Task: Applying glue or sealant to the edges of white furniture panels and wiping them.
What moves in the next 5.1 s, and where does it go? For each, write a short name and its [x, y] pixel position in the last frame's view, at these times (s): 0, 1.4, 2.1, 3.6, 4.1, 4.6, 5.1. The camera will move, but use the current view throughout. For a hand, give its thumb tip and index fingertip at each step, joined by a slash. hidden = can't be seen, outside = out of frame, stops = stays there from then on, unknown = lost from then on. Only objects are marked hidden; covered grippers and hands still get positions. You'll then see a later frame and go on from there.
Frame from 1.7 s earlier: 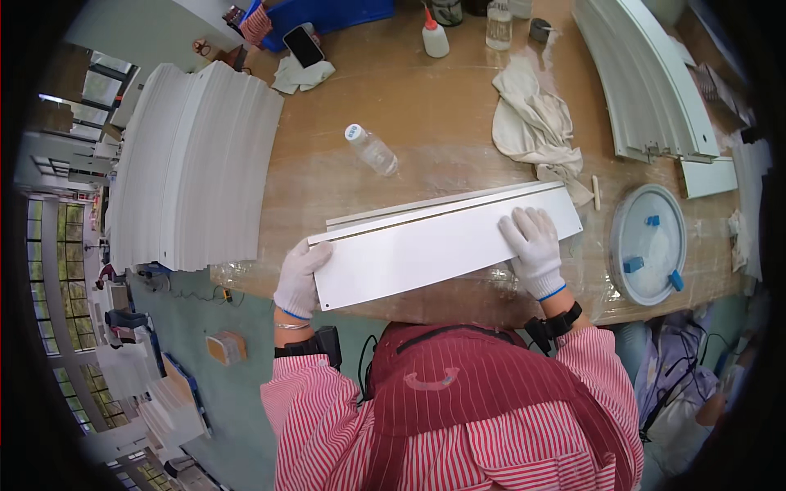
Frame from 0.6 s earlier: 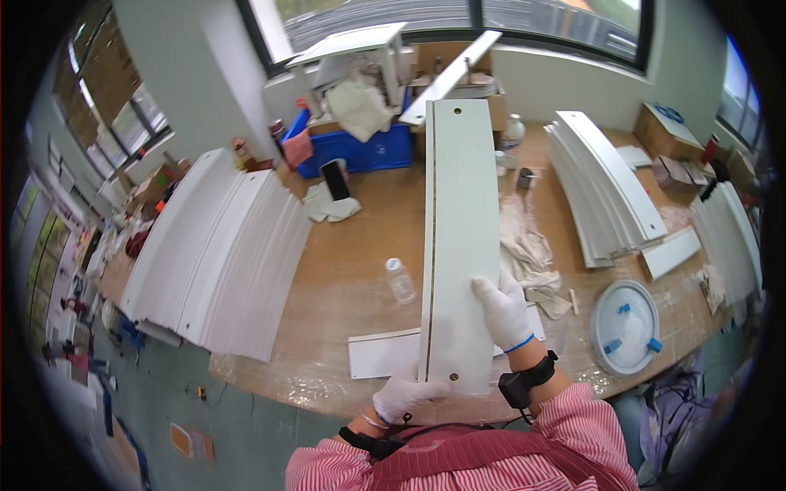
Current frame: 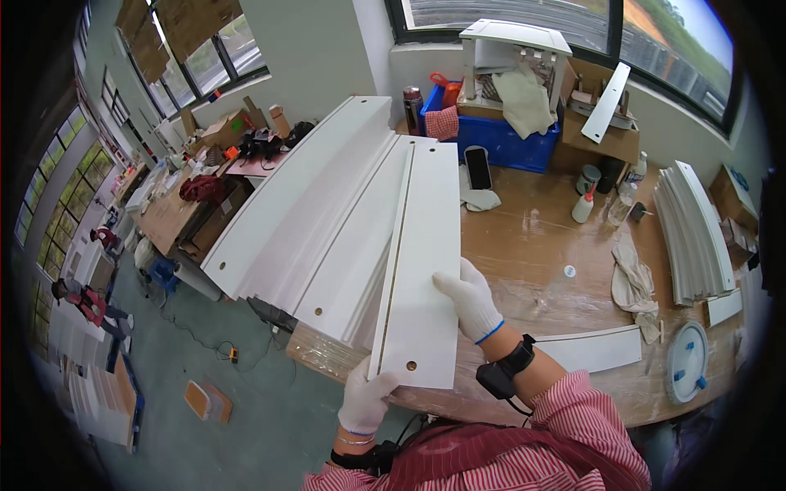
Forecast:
white grooved furniture panel: [571, 354] [597, 347] [600, 353] [578, 352] [576, 356] [583, 353] [574, 359]
small metal scraper blade: [655, 357] [655, 357] [656, 350] [643, 335] [600, 335] [575, 337] [623, 330]
left hand: [400, 375]/[406, 359] [473, 352]/[457, 339] [488, 347]/[470, 330] [469, 363]/[463, 343] [464, 362]/[457, 341] stops
right hand: [439, 279]/[437, 258] [592, 375]/[587, 373] [644, 363]/[646, 362] [632, 344]/[635, 337] [586, 355]/[586, 349] [569, 358]/[570, 345] [606, 347]/[610, 340]

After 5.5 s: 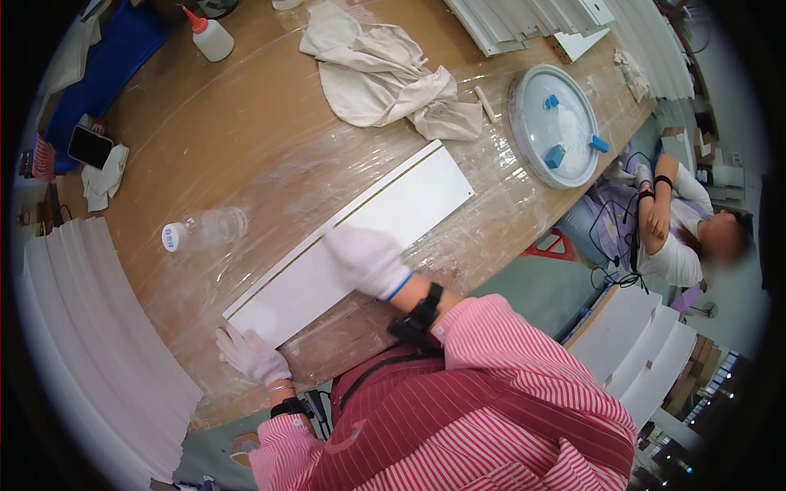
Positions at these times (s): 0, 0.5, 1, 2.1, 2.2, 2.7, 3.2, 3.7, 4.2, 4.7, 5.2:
white grooved furniture panel: [354, 239] [349, 245] [349, 247] [344, 247] [344, 247] [344, 247] [344, 247] [351, 243] [374, 267] [361, 226] [376, 242]
small metal scraper blade: [325, 233] [419, 183] [262, 304] hidden hidden [296, 297] [281, 308] [515, 180] [506, 186] [502, 188] [359, 267]
left hand: [247, 332]/[225, 324] [248, 332]/[225, 321] [253, 327]/[229, 319] [288, 327]/[242, 324] [287, 330]/[242, 325] [263, 345]/[239, 334] [256, 349]/[232, 339] [247, 330]/[218, 324] [363, 316]/[342, 261] [304, 256]/[293, 242] [320, 260]/[306, 247]
right hand: [356, 246]/[348, 234] [431, 192]/[430, 176] [285, 297]/[282, 293] [272, 311]/[260, 304] [293, 290]/[275, 281] [303, 310]/[288, 300] [302, 313]/[292, 303] [515, 185]/[519, 180] [503, 194]/[509, 188] [499, 197]/[505, 189] [389, 259]/[383, 255]

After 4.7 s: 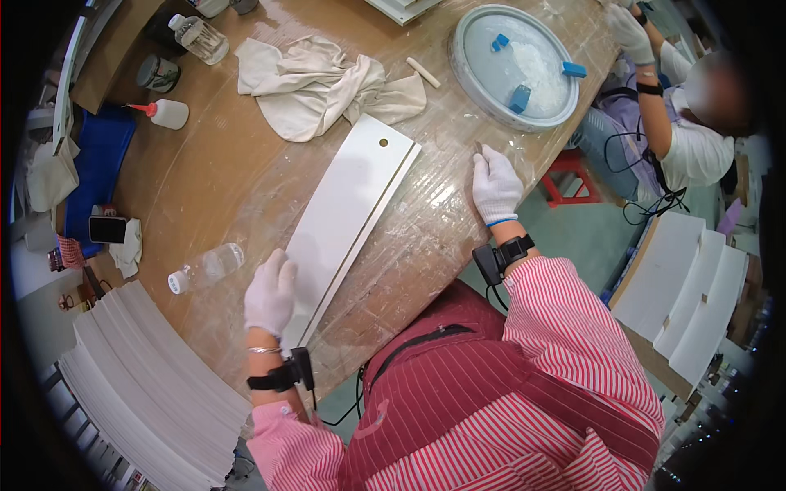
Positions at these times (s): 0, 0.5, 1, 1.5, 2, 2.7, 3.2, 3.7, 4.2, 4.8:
white grooved furniture panel: [341, 227] [364, 237] [361, 248] [364, 250] [370, 248] [364, 233] [364, 239] [365, 232] [361, 226] [337, 235]
small metal scraper blade: [479, 149] [349, 265] hidden hidden hidden hidden [340, 276] [323, 305] [349, 254] hidden
left hand: [296, 267]/[288, 257] [317, 267]/[301, 258] [278, 337]/[260, 338] [280, 339]/[262, 339] [283, 334]/[264, 333] [325, 339]/[300, 331] [326, 342]/[311, 335] [321, 345]/[309, 338] [311, 351]/[299, 341] [285, 319]/[262, 318]
right hand: [478, 159]/[483, 148] [375, 251]/[370, 249] [366, 216]/[360, 209] [381, 188]/[378, 182] [373, 197]/[368, 187] [307, 295]/[302, 289] [350, 284]/[346, 275] [337, 310]/[334, 304] [358, 261]/[357, 255] [479, 156]/[481, 155]

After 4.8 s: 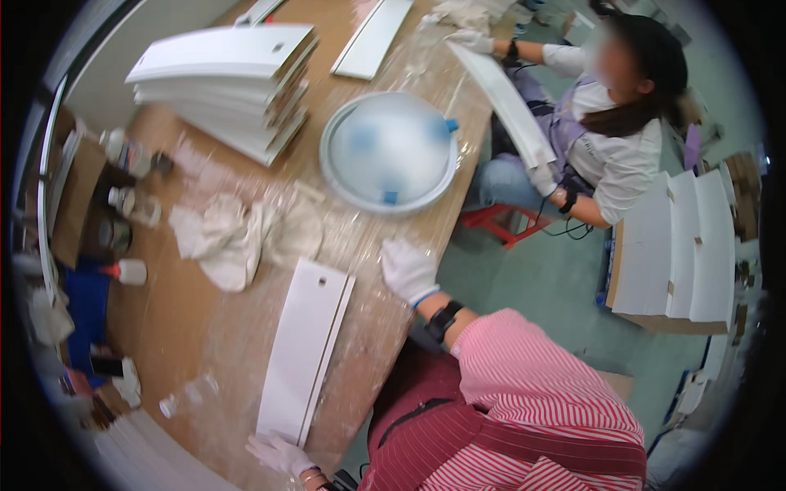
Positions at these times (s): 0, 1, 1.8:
white grooved furniture panel: [302, 354] [288, 371] [304, 358]
left hand: [272, 434]/[254, 436] [286, 426]/[254, 422] [264, 456]/[265, 442]
right hand: [385, 253]/[389, 251] [367, 265]/[370, 263] [322, 274]/[326, 255]

